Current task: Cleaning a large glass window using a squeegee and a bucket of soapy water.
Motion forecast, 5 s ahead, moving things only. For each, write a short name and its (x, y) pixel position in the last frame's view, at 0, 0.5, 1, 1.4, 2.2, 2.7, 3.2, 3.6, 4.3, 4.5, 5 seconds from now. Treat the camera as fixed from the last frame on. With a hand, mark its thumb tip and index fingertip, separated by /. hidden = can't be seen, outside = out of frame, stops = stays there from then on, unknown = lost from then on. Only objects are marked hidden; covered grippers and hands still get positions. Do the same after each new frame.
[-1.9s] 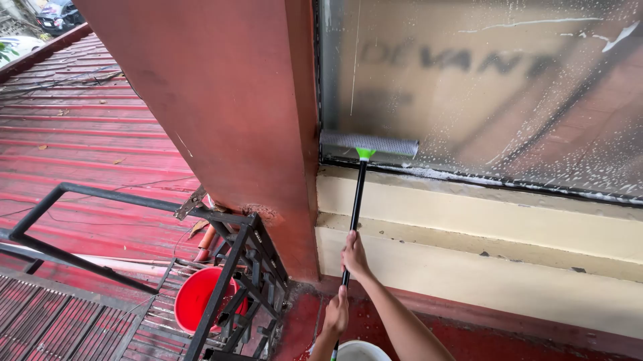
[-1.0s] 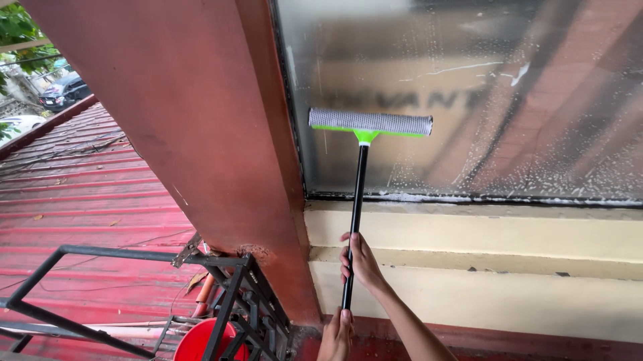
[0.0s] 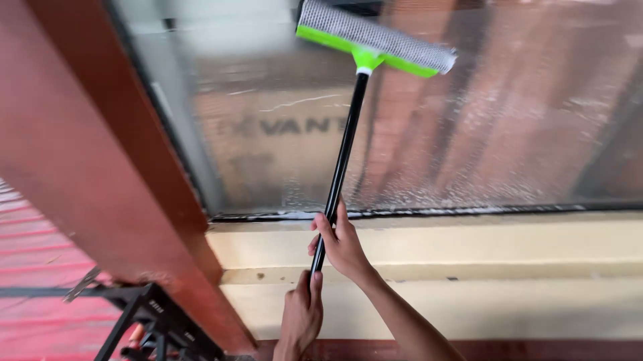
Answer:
green squeegee with long black pole: (330, 216) (493, 178) outside outside outside outside (502, 14) (441, 31) (335, 69) (301, 71) (238, 87)
left hand: (316, 273)/(318, 285) (458, 225)/(449, 224) (627, 127)/(609, 137) outside outside outside/(595, 18) (510, 8)/(482, 43) (445, 27)/(432, 56) (332, 52)/(337, 82) (297, 62)/(308, 90) (224, 77)/(249, 103)
right hand: (319, 217)/(330, 189) (517, 161)/(506, 146) outside outside outside outside outside outside outside outside/(284, 7) (187, 12)/(210, 30)

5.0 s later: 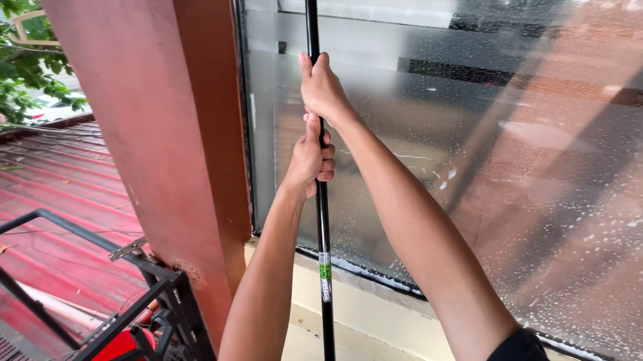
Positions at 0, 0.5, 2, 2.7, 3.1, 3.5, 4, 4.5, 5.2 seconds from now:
green squeegee with long black pole: (318, 125) (343, 120) outside outside outside outside (614, 174) (489, 168) (355, 171)
left hand: (309, 113)/(323, 142) (334, 107)/(347, 136) outside outside outside outside (642, 178)/(588, 187) (499, 168)/(477, 175) (352, 169)/(351, 190)
right hand: (299, 53)/(312, 71) (327, 42)/(334, 59) outside/(640, 131) outside outside outside outside (575, 108)/(531, 129) (370, 109)/(363, 125)

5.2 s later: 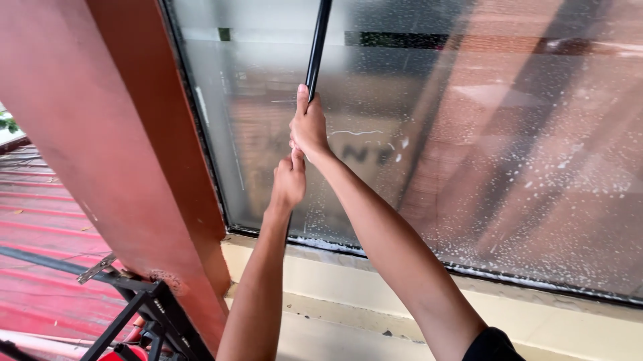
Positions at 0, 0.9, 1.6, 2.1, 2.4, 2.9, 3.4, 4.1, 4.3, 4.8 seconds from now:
green squeegee with long black pole: (300, 148) (349, 145) (412, 161) (476, 178) (513, 194) (582, 194) (612, 175) (507, 161) (472, 163) (379, 177)
left hand: (297, 146)/(302, 167) (372, 138)/(361, 132) (435, 157)/(418, 148) (504, 175)/(480, 163) (524, 182)/(513, 171) (590, 192)/(570, 195) (626, 175)/(594, 186) (519, 160)/(495, 169) (482, 161)/(461, 171) (381, 175)/(375, 183)
right hand: (301, 85)/(300, 103) (307, 84)/(319, 107) (382, 93)/(396, 128) (457, 103)/(454, 140) (515, 111)/(501, 147) outside/(613, 156) outside (602, 101)/(551, 129) (559, 102)/(513, 130) (417, 115)/(398, 145)

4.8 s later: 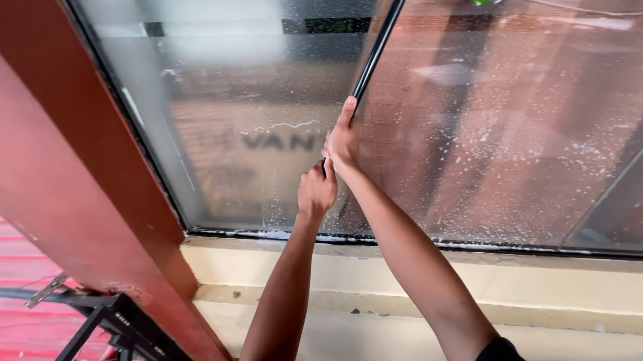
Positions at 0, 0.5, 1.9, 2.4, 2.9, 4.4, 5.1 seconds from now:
green squeegee with long black pole: (328, 161) (277, 179) (362, 173) (439, 181) (502, 197) (351, 181) (271, 215)
left hand: (329, 160)/(326, 168) (275, 169)/(284, 182) (382, 166)/(382, 169) (458, 175)/(444, 167) (508, 189)/(504, 188) (353, 181)/(346, 187) (271, 209)/(278, 217)
right hand: (354, 97)/(341, 128) (266, 109)/(266, 137) (315, 122)/(325, 134) (404, 117)/(401, 127) (516, 129)/(496, 148) (392, 134)/(372, 148) (273, 161)/(270, 170)

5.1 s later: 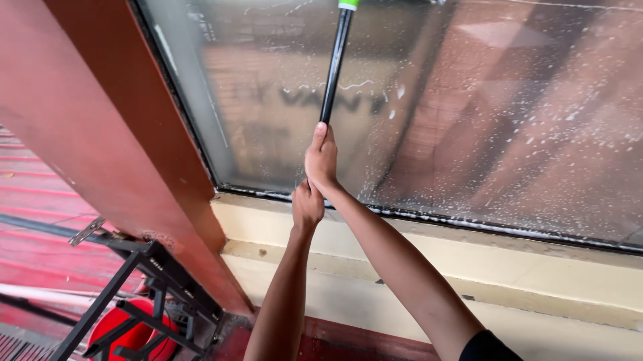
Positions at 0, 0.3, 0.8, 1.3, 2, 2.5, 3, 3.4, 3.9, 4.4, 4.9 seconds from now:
green squeegee with long black pole: (312, 183) (295, 193) (332, 172) (410, 178) (503, 212) (561, 238) (591, 215) (502, 198) (406, 198) (345, 206) (313, 196)
left hand: (313, 176)/(318, 184) (292, 183)/(311, 197) (355, 165)/(347, 163) (424, 171)/(423, 172) (527, 213)/(517, 204) (586, 245)/(575, 233) (602, 219)/(568, 226) (511, 199)/(486, 210) (411, 197)/(397, 208) (344, 201)/(349, 210) (339, 195)/(335, 195)
right hand: (322, 124)/(315, 133) (272, 135)/(277, 148) (279, 123)/(294, 144) (366, 120)/(381, 149) (485, 133)/(487, 131) (574, 150)/(564, 158) outside (592, 145)/(556, 153) (458, 144)/(439, 152) (344, 144)/(344, 154) (261, 150)/(275, 154)

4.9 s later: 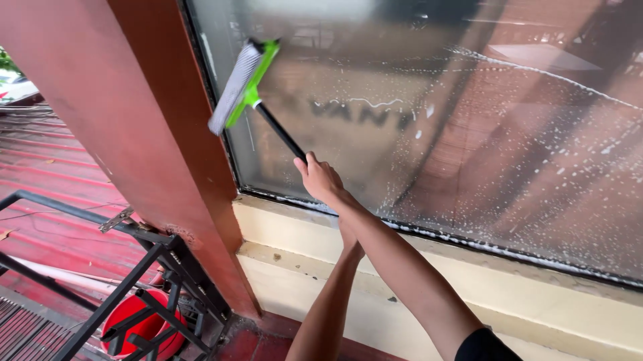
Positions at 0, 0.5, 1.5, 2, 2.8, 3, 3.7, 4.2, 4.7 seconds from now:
green squeegee with long black pole: (342, 209) (361, 206) (489, 253) (544, 285) (619, 284) (596, 271) (500, 255) (416, 242) (335, 254)
left hand: (367, 210)/(362, 210) (389, 208)/(376, 204) (512, 260)/(506, 260) (558, 287)/(558, 288) (630, 288)/(596, 291) (610, 276)/(580, 276) (517, 255)/(491, 262) (423, 242)/(409, 245) (339, 250)/(335, 265)
right hand: (296, 159)/(308, 164) (316, 167)/(329, 174) (465, 195)/(466, 207) (545, 221)/(537, 220) outside outside/(639, 247) (581, 220)/(542, 229) (470, 203)/(445, 215) (359, 203)/(347, 219)

